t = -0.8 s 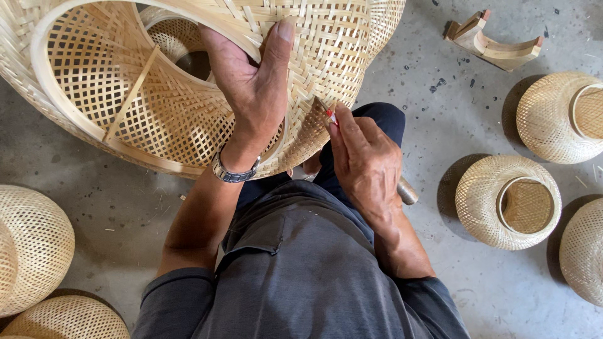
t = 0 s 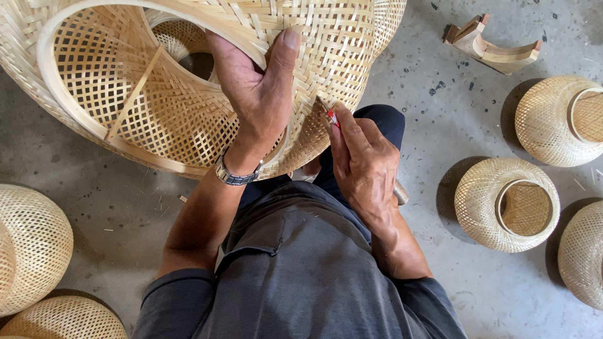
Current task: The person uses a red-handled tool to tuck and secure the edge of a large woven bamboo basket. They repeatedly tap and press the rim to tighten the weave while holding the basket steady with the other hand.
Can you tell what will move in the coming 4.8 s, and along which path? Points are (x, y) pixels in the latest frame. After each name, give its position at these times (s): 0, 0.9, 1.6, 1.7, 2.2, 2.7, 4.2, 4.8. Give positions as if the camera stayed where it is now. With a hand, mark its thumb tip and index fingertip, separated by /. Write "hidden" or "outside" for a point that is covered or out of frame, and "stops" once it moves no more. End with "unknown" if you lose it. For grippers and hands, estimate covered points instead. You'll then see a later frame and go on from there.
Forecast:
large woven bamboo basket: (195, 77) (196, 78) (196, 79) (197, 78) (198, 80) (198, 80) (195, 64) (195, 72)
red-handled tool: (333, 119) (334, 118) (336, 119) (337, 118) (338, 121) (338, 118) (370, 104) (334, 115)
left hand: (289, 41)/(241, 6) (292, 50)/(247, 14) (298, 53)/(247, 14) (299, 53)/(249, 19) (298, 58)/(248, 21) (302, 61)/(252, 21) (269, 37)/outside (281, 63)/(244, 5)
right hand: (332, 126)/(338, 103) (334, 128)/(340, 104) (332, 128)/(341, 105) (335, 127)/(344, 104) (333, 131)/(342, 106) (333, 128)/(343, 102) (341, 97)/(362, 59) (325, 127)/(355, 76)

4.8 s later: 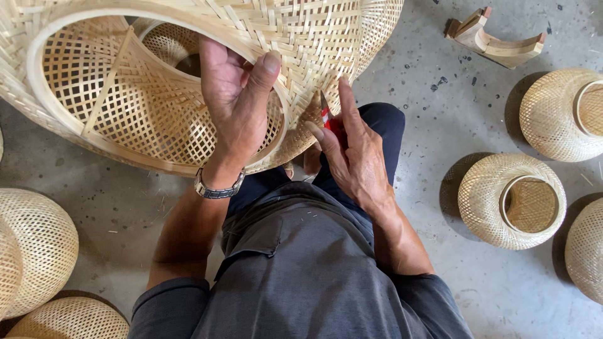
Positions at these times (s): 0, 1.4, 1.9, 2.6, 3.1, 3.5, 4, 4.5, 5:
large woven bamboo basket: (184, 78) (168, 73) (168, 73) (167, 75) (169, 75) (170, 75) (171, 76) (175, 75) (176, 76)
red-handled tool: (328, 118) (316, 119) (310, 113) (309, 109) (311, 111) (314, 109) (311, 113) (316, 114) (316, 112)
left hand: (271, 67)/(231, 9) (267, 66)/(190, 20) (271, 67)/(202, 27) (268, 68)/(196, 29) (274, 73)/(213, 35) (275, 75)/(217, 35) (273, 79)/(213, 39) (280, 83)/(226, 45) (278, 85)/(223, 41)
right hand: (319, 130)/(348, 78) (314, 130)/(316, 110) (308, 121)/(311, 101) (310, 115)/(314, 94) (311, 121)/(314, 100) (314, 119)/(317, 101) (309, 123)/(317, 100) (314, 124)/(319, 102) (315, 121)/(322, 98)

